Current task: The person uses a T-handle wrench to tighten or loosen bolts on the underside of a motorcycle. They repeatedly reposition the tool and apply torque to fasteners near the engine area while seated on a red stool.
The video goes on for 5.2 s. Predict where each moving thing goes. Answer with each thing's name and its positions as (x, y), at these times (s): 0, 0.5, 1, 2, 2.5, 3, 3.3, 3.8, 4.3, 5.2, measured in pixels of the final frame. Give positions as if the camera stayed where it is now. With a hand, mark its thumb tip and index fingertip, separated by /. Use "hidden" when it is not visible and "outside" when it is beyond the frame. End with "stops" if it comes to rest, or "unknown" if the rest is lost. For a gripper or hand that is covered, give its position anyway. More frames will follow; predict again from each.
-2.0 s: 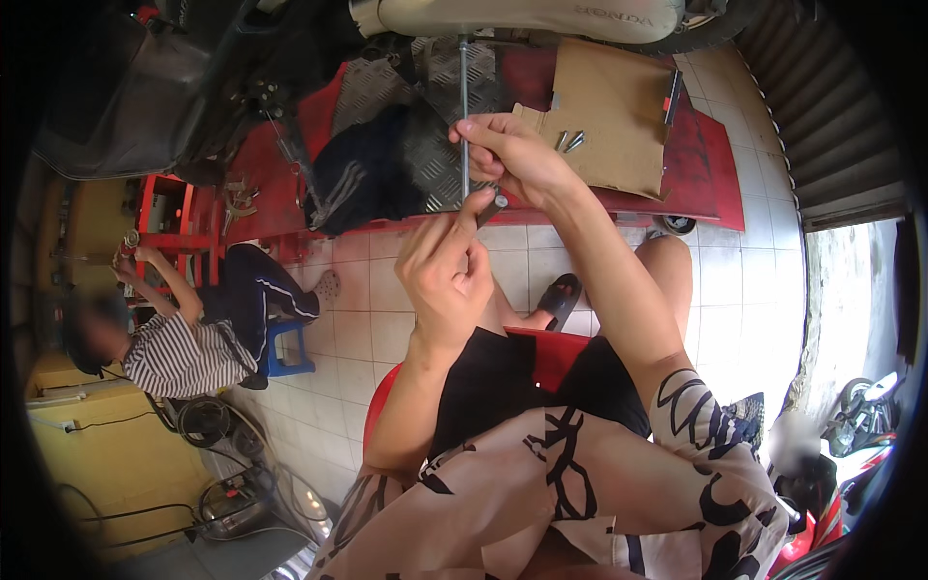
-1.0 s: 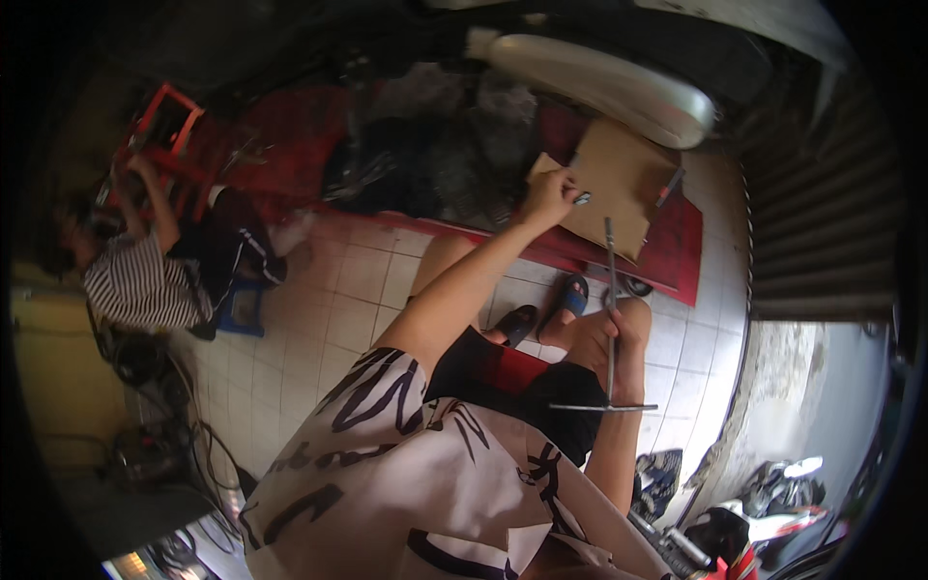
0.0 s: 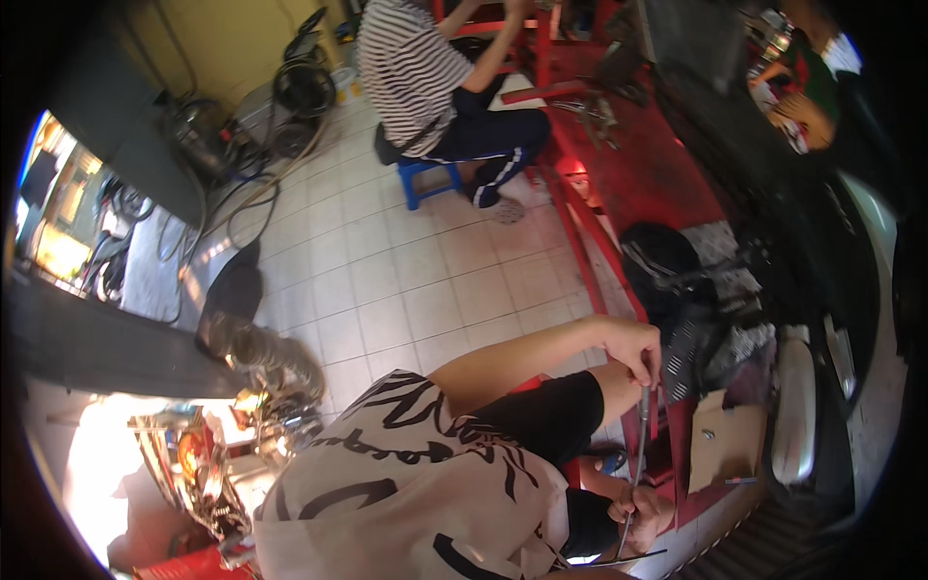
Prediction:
metal T-handle wrench: (638, 476) (666, 514) (747, 465) (769, 444) (773, 418) (776, 420) stops
small steel bolt: (734, 431) (750, 442) (814, 388) hidden hidden hidden hidden hidden hidden hidden
left hand: (644, 384)/(648, 389) (739, 449)/(738, 456) (809, 393)/(803, 398) (821, 363)/(818, 371) (734, 433)/(738, 426) (728, 468)/(746, 469) (712, 471)/(731, 448) (723, 472)/(744, 428) (745, 488)/(773, 438) (726, 488)/(755, 442)
right hand: (639, 490)/(631, 510) (648, 526)/(620, 541) (765, 456)/(750, 470) (795, 423)/(785, 439) (787, 400)/(776, 407) (771, 415)/(755, 424) (772, 416)/(758, 423) (782, 406)/(770, 407) (787, 406)/(776, 406) (795, 402)/(785, 397)

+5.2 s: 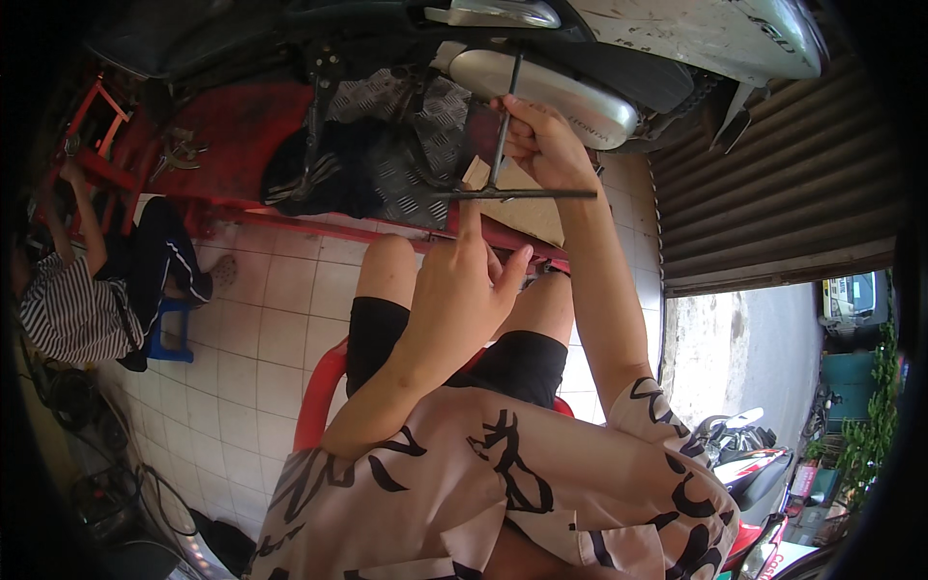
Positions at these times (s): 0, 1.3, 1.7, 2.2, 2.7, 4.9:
metal T-handle wrench: (505, 126) (504, 122) (512, 125) (503, 123) (488, 125) (530, 325)
small steel bolt: (510, 197) (510, 197) (510, 197) (510, 197) (510, 197) (525, 235)
left hand: (530, 253)/(497, 185) (519, 249)/(491, 184) (533, 244)/(505, 196) (518, 206)/(552, 145) (496, 177)/(508, 179) (497, 230)/(502, 236)
right hand: (509, 97)/(494, 108) (517, 79)/(502, 89) (522, 81)/(506, 89) (495, 105)/(486, 132) (492, 104)/(485, 120) (543, 335)/(552, 360)

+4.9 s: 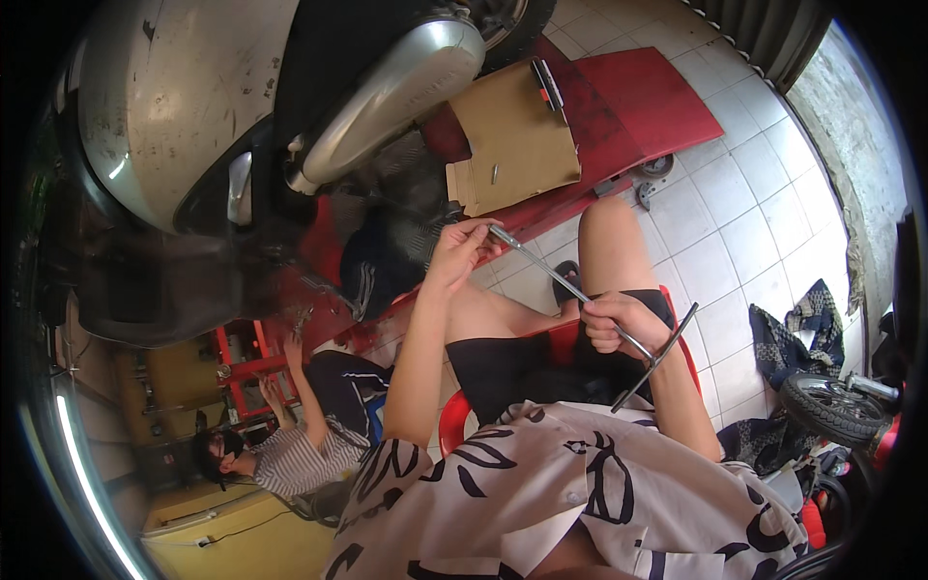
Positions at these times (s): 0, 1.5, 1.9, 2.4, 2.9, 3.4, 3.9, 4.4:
metal T-handle wrench: (577, 294) (510, 276) (390, 229) (378, 206) (331, 238) (321, 252) (308, 255) (307, 255)
small steel bolt: (489, 226) (411, 192) (308, 165) (316, 146) hidden hidden hidden hidden
left hand: (488, 226)/(502, 223) (427, 212)/(434, 201) (314, 172)/(322, 169) (306, 150)/(313, 145) (335, 264)/(354, 252) (334, 331)/(350, 323) (337, 323)/(324, 306) (387, 329)/(351, 305)
right hand: (588, 302)/(615, 323) (542, 294)/(546, 319) (380, 254)/(361, 256) (345, 231)/(333, 238) (325, 231)/(313, 237) (312, 254)/(315, 274) (312, 283)/(322, 292) (305, 268)/(313, 278)

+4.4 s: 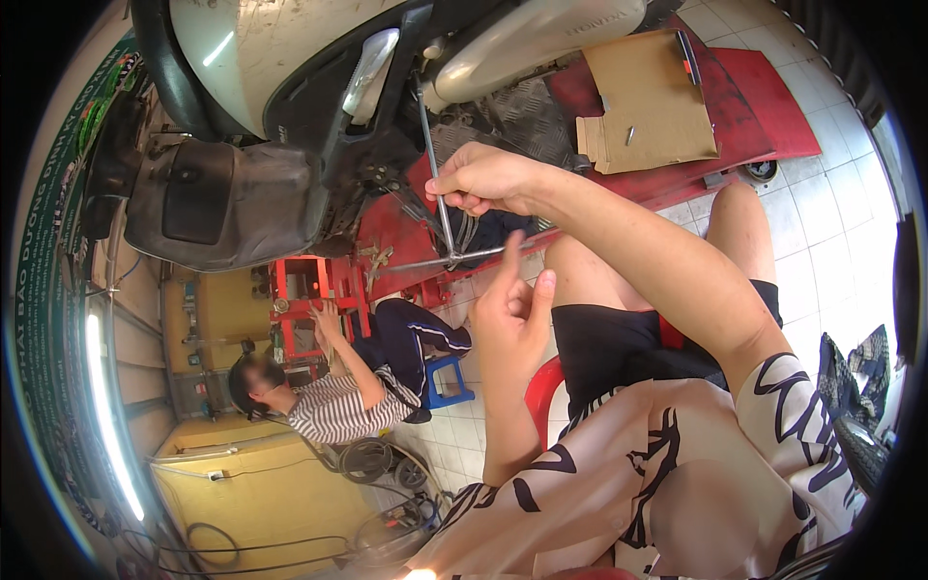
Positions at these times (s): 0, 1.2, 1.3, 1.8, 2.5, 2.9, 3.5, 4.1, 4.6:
left hand: (520, 272)/(477, 239) (518, 275)/(478, 241) (488, 268)/(445, 249) (445, 251)/(435, 232) (495, 263)/(451, 226) (510, 268)/(460, 228) (470, 260)/(430, 236) (520, 263)/(490, 216) (457, 243)/(429, 216)
right hand: (425, 187)/(433, 202) (416, 172)/(434, 181) (415, 170)/(431, 180) (419, 160)/(424, 176) (413, 180)/(424, 194) (415, 166)/(442, 177) (417, 160)/(423, 175) (426, 139)/(426, 161) (423, 141)/(429, 161)

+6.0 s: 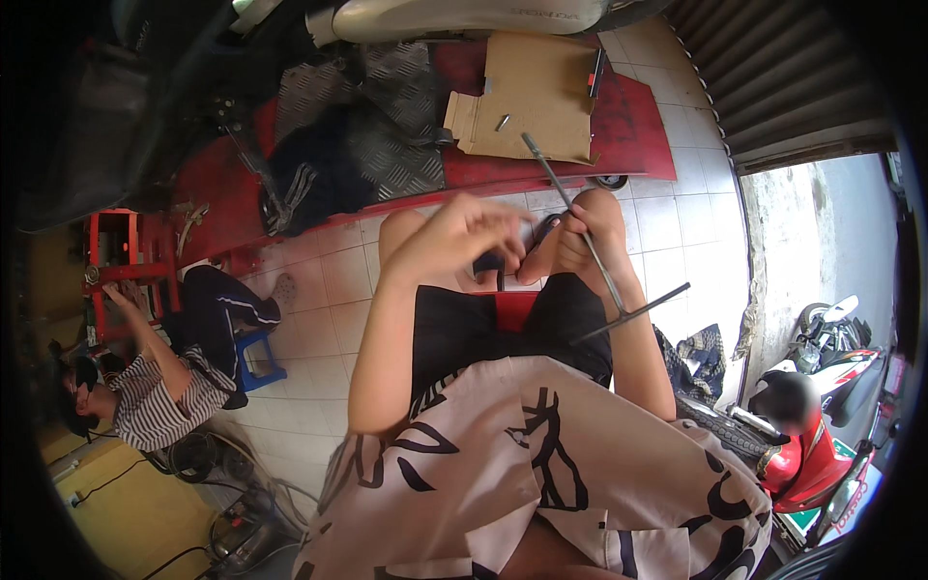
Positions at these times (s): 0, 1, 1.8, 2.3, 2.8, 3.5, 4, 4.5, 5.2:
metal T-handle wrench: (579, 225) (588, 265) (592, 279) (535, 90) (530, 65) (521, 82) (511, 81) (517, 69) (516, 61)
small steel bolt: (503, 123) (504, 146) (515, 145) outside hidden hidden hidden hidden hidden
left hand: (514, 228)/(527, 225) (512, 159)/(521, 149) (528, 152)/(535, 156) outside/(466, 2) outside/(484, 18) (556, 161)/(558, 153) (559, 221)/(526, 164) (572, 229)/(534, 167) (585, 235)/(516, 160)
right hand: (570, 206)/(580, 235) (600, 262)/(610, 297) (604, 277)/(610, 314) (532, 47)/(540, 77) (514, 11)/(518, 35) (564, 93)/(542, 117) (520, 97)/(535, 121) (526, 64)/(531, 89) (510, 33)/(511, 49)

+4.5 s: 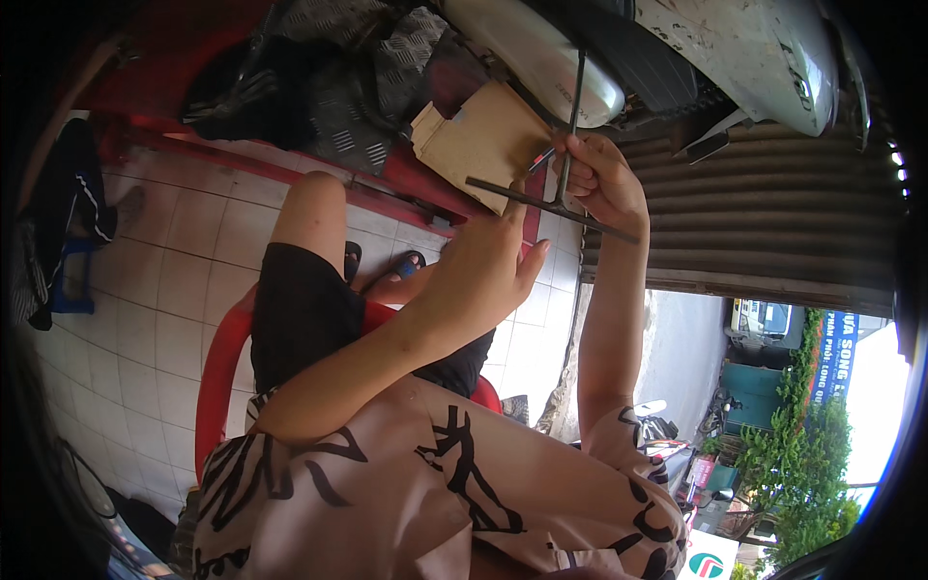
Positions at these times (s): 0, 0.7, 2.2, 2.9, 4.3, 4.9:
metal T-handle wrench: (571, 133) (580, 130) (579, 127) (570, 130) (596, 118) (578, 80)
left hand: (542, 256)/(531, 200) (556, 264)/(536, 188) (573, 219)/(597, 182) (588, 284)/(583, 202) (594, 193)/(602, 181) (621, 174)/(619, 110)
right hand: (573, 134)/(557, 149) (578, 109)/(566, 116) (589, 107)/(571, 118) (577, 120)/(561, 132) (601, 94)/(591, 100) (591, 114)/(574, 128)

